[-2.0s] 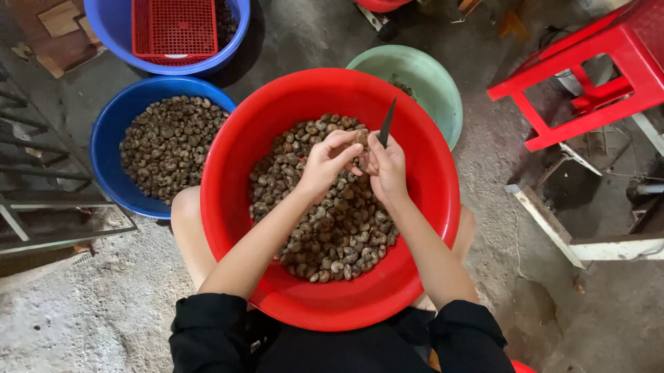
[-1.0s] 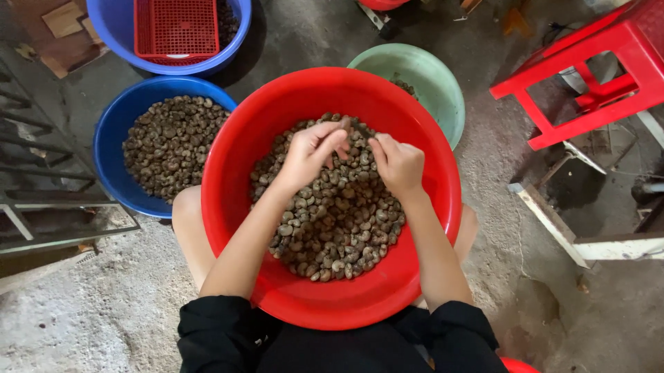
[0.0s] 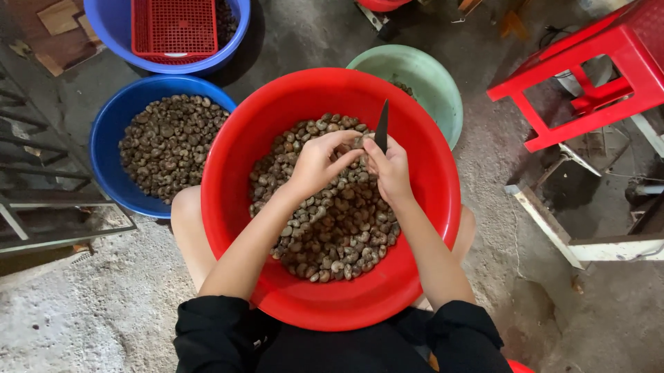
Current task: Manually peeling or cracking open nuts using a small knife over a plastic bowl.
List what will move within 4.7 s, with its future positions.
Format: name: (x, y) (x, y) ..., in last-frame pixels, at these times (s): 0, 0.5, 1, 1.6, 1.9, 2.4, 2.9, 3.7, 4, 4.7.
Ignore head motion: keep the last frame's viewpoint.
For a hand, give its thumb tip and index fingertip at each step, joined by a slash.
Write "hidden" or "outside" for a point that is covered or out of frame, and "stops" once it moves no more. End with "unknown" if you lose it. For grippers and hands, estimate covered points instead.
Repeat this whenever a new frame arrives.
small dark-bladed knife: (382, 131) (360, 136) (370, 135) (360, 141) (365, 139) (372, 136) (369, 138) (424, 116) (441, 109) (371, 128)
small brown nut: (365, 142) (343, 127) (358, 145) (350, 138) (354, 138) (351, 133) (354, 138) hidden hidden hidden
left hand: (358, 150)/(359, 133) (340, 135)/(339, 118) (358, 150)/(362, 137) (347, 144)/(347, 139) (351, 145)/(349, 140) (347, 142)/(353, 143) (351, 146)/(349, 139) (349, 157)/(343, 137) (327, 177)/(324, 170) (341, 147)/(347, 135)
right hand: (367, 140)/(363, 142) (364, 143)/(374, 152) (367, 146)/(361, 151) (365, 148)/(374, 149) (368, 145)/(379, 148) (369, 140)/(381, 154) (367, 143)/(381, 157) (398, 116)/(406, 120) (422, 112)/(442, 106) (358, 140)/(363, 134)

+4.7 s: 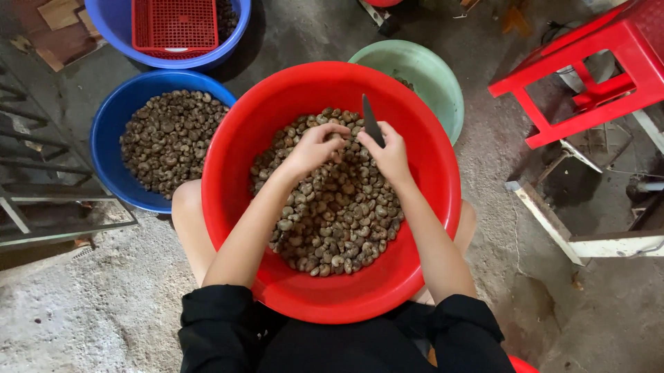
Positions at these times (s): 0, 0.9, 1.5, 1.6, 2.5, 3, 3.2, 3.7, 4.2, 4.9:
small dark-bladed knife: (371, 123) (359, 125) (356, 129) (360, 128) (380, 124) (363, 132) (364, 129) (384, 115) (386, 116) (362, 135)
small brown nut: (343, 136) (341, 121) (336, 118) (332, 117) (354, 133) (347, 130) (347, 130) hidden hidden hidden
left hand: (342, 143)/(347, 131) (341, 127)/(338, 120) (335, 124)/(332, 112) (331, 121)/(328, 110) (353, 141)/(356, 135) (344, 129)/(347, 142) (343, 134)/(341, 145) (327, 125)/(324, 135) (327, 162)/(335, 145) (333, 161)/(325, 151)
right hand: (358, 135)/(364, 130) (362, 133)/(357, 135) (361, 137)/(366, 142) (363, 136)/(367, 140) (370, 134)/(367, 136) (366, 137)/(364, 144) (368, 135)/(367, 142) (387, 125)/(384, 134) (389, 119)/(387, 133) (364, 146)/(376, 135)

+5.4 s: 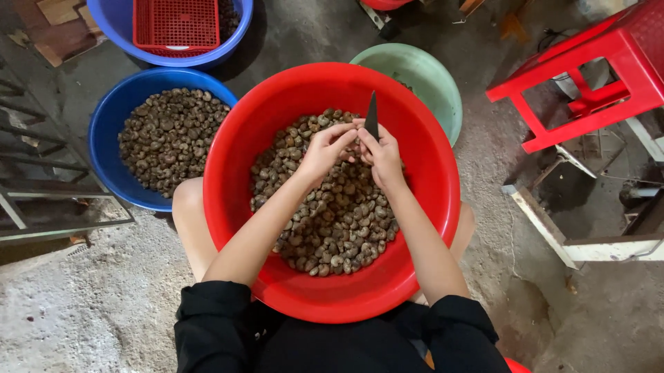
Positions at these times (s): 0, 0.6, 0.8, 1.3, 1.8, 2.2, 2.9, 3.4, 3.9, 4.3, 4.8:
small dark-bladed knife: (371, 118) (380, 119) (375, 121) (368, 125) (382, 125) (364, 139) (469, 106) (450, 107) (374, 133) (388, 124) (366, 129)
small brown nut: (358, 128) (365, 130) (347, 115) (346, 131) (356, 135) (352, 135) hidden hidden hidden hidden hidden
small brown nut: hidden hidden hidden hidden hidden hidden hidden hidden (362, 130) (370, 135) (350, 120)
left hand: (355, 132)/(358, 126) (362, 140)/(359, 128) (347, 122)/(344, 113) (344, 133)/(344, 122) (355, 142)/(354, 135) (354, 138)/(347, 148) (371, 216)/(370, 197) (379, 219)/(369, 220) (356, 129)/(362, 126) (366, 142)/(368, 133) (351, 127)/(346, 113)
right hand: (361, 129)/(357, 122) (367, 130)/(366, 126) (376, 131)/(373, 130) (374, 134)/(373, 140) (381, 136)/(376, 141) (369, 145)/(377, 144) (446, 100)/(468, 103) (437, 108)/(448, 114) (356, 146)/(367, 129) (376, 133)/(373, 130) (374, 139)/(374, 138)

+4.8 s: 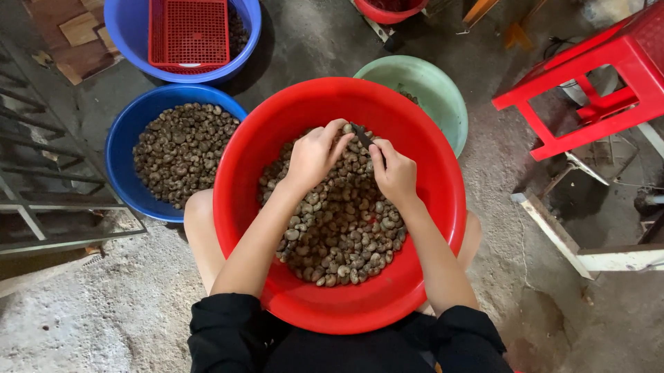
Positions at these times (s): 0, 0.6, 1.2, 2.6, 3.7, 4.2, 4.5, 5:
small dark-bladed knife: (364, 138) (366, 137) (390, 130) (382, 135) (383, 142) (469, 117) (421, 123) (379, 150)
small brown nut: (348, 128) (349, 126) (373, 141) (365, 152) (366, 152) hidden hidden hidden
left hand: (348, 135)/(344, 123) (349, 133)/(349, 124) (364, 147)/(366, 134) (363, 158)/(359, 150) (368, 167)/(360, 161) (360, 185)/(339, 155) (378, 236)/(377, 228) (352, 183)/(356, 167)
right hand: (372, 147)/(372, 146) (375, 144)/(377, 146) (377, 142)/(373, 140) (374, 148)/(373, 144) (364, 153)/(371, 151) (457, 110)/(464, 113) (408, 128)/(417, 133) (377, 162)/(384, 150)

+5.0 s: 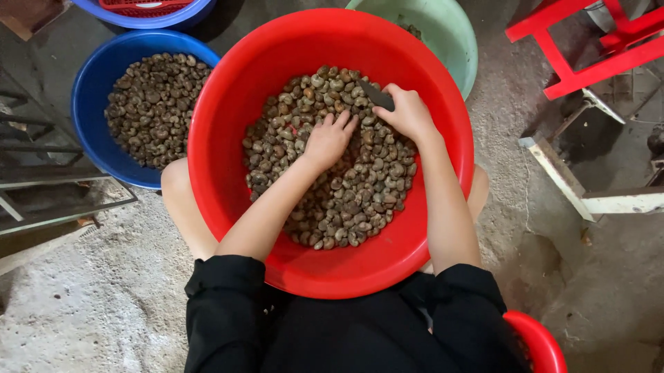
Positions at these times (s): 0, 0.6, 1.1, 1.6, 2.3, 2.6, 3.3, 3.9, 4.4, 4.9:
small dark-bladed knife: (378, 96) (360, 90) (370, 93) (370, 82) (368, 86) (378, 82) (361, 91) (371, 88) (373, 78) (364, 88)
small brown nut: hidden hidden (355, 107) (338, 76) (342, 83) (360, 102) (345, 83) (355, 103) (355, 97) (349, 90)
left hand: (349, 136)/(353, 117) (354, 111)/(342, 94) (352, 111)/(355, 108) (333, 81)/(336, 74) (332, 86)/(341, 81) (352, 112)/(356, 99) (342, 88)/(352, 100) (352, 113)/(344, 101) (360, 106)/(359, 86) (350, 95)/(352, 114)
right hand: (376, 110)/(384, 96) (354, 106)/(358, 101) (356, 117)/(369, 106) (372, 91)/(387, 103) (368, 91)/(386, 107) (367, 91)/(367, 106) (368, 98)/(365, 109) (360, 98)/(363, 101) (370, 98)/(360, 85) (368, 96)/(366, 110)

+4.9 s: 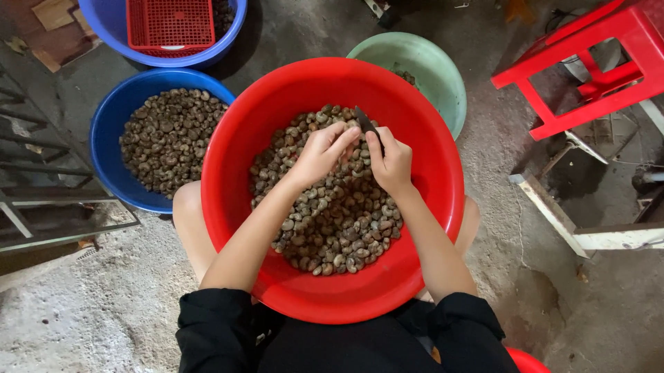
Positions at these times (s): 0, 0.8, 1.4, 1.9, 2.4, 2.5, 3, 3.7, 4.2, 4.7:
small dark-bladed knife: (366, 124) (365, 125) (390, 103) (442, 95) (436, 94) (427, 97) (364, 122) (369, 116) (373, 120) (362, 124)
small brown nut: hidden hidden hidden hidden hidden hidden (349, 133) (358, 129) (357, 140) (350, 119)
left hand: (354, 130)/(355, 146) (352, 132)/(348, 148) (379, 164)/(365, 162) (355, 170)/(340, 158) (356, 194)/(355, 189) (362, 195)/(357, 191) (351, 142)/(346, 139) (352, 134)/(351, 124) (356, 143)/(356, 148) (349, 126)/(349, 127)
right hand: (371, 131)/(368, 144) (371, 131)/(370, 148) (392, 114)/(383, 130) (416, 94)/(426, 99) (416, 98)/(441, 90) (413, 101)/(427, 96) (352, 138)/(358, 126) (364, 130)/(363, 132) (362, 133)/(364, 137) (366, 132)/(373, 132)

